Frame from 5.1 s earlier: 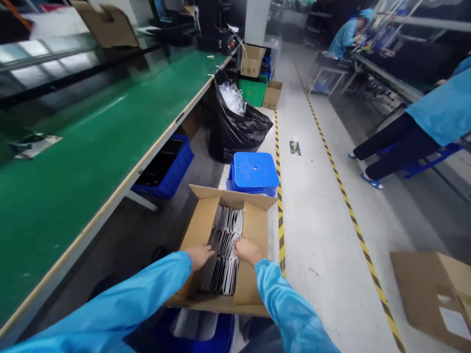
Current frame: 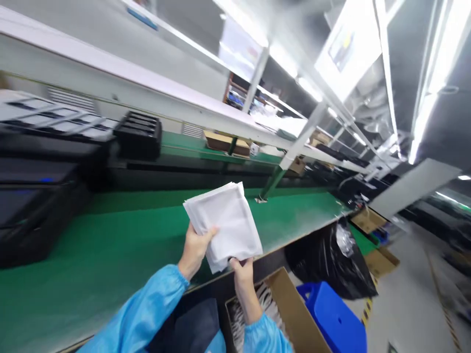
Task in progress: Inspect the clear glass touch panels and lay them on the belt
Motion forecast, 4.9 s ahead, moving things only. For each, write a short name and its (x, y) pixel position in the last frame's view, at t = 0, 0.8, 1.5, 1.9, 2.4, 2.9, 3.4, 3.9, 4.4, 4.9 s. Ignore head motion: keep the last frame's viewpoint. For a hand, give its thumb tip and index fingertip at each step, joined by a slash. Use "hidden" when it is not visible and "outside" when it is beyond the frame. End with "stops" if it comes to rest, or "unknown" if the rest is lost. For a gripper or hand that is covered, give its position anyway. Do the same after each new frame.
stack of white protective sleeves: (224, 226) (205, 225) (211, 215) (211, 217) (212, 218) (212, 225) (218, 215) stops
left hand: (219, 226)/(208, 217) (200, 225)/(184, 198) (196, 214)/(186, 193) (196, 211)/(189, 203) (189, 206)/(182, 204) (194, 207)/(192, 206) (202, 196)/(198, 198) (206, 191)/(201, 194) (214, 196)/(206, 192) (211, 194)/(206, 193)
right hand: (237, 258)/(251, 241) (234, 209)/(228, 199) (238, 196)/(233, 200) (239, 204)/(236, 202) (235, 205)/(233, 203) (235, 209)/(231, 206) (242, 202)/(238, 200) (235, 211)/(233, 206) (241, 202)/(238, 202) (235, 223)/(241, 194)

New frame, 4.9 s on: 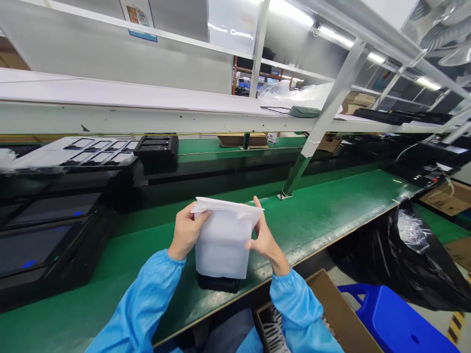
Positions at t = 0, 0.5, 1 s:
stack of white protective sleeves: (224, 237) (215, 219) (191, 214)
stack of black-edged glass touch panels: (219, 282) (218, 263) (202, 264)
left hand: (211, 210)/(208, 208) (199, 194)/(193, 193) (175, 188)/(167, 184)
right hand: (241, 247)/(250, 201) (222, 248)/(235, 214) (203, 257)/(221, 219)

